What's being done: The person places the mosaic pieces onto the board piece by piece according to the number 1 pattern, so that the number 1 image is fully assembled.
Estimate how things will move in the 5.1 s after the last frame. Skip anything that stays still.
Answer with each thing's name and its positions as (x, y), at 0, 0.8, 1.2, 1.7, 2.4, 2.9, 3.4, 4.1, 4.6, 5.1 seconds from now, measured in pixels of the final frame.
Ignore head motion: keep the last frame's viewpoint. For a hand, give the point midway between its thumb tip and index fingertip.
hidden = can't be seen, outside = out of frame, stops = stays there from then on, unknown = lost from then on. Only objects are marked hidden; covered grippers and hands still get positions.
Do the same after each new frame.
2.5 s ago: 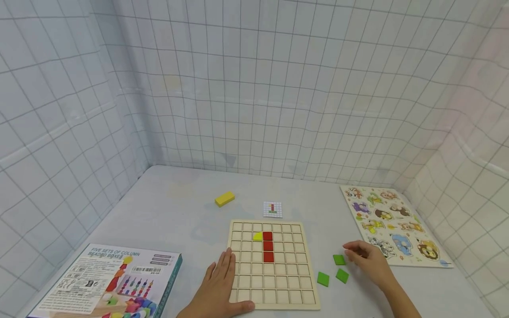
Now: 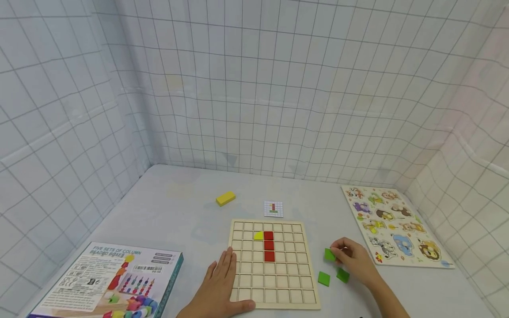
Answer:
green square mosaic tile: (329, 255) (305, 253) (292, 254) (279, 255) (259, 259) (258, 263) stops
right hand: (323, 248) (297, 246) (283, 248) (269, 249) (252, 255) (250, 258) (249, 263) (251, 262) (266, 258) (287, 255)

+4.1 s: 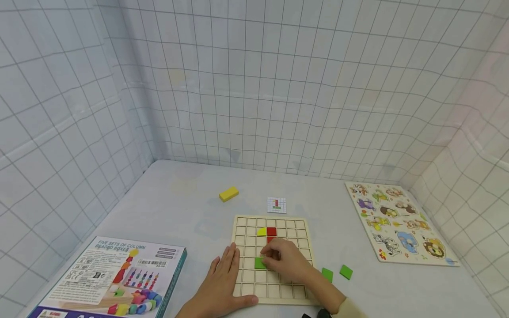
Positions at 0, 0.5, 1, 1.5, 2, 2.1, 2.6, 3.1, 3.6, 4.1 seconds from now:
green square mosaic tile: (346, 271) (346, 271) (346, 271) (346, 271) (346, 271) (346, 271) (345, 271) (344, 269) (339, 266) (323, 259)
right hand: (254, 258) (269, 254) (290, 252) (307, 252) (323, 256) (325, 257) (332, 267) (329, 265) (324, 257) (310, 253)

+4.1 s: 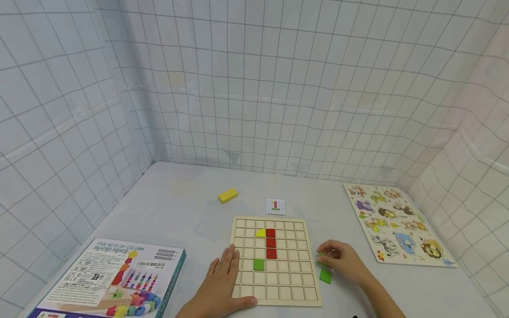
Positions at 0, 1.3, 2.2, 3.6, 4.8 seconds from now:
green square mosaic tile: (322, 260) (277, 261) (270, 265) stops
right hand: (308, 255) (265, 258) (259, 262) (289, 259) (313, 273)

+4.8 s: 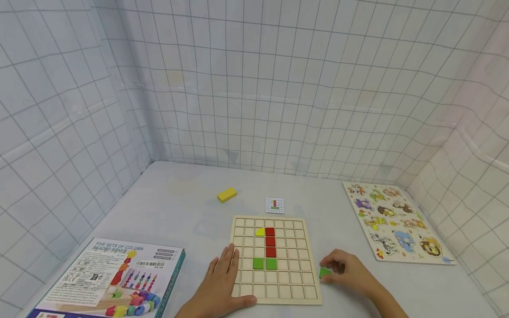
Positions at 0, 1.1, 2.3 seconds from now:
green square mosaic tile: (324, 273) (314, 265) (286, 261)
right hand: (313, 271) (301, 265) (273, 262)

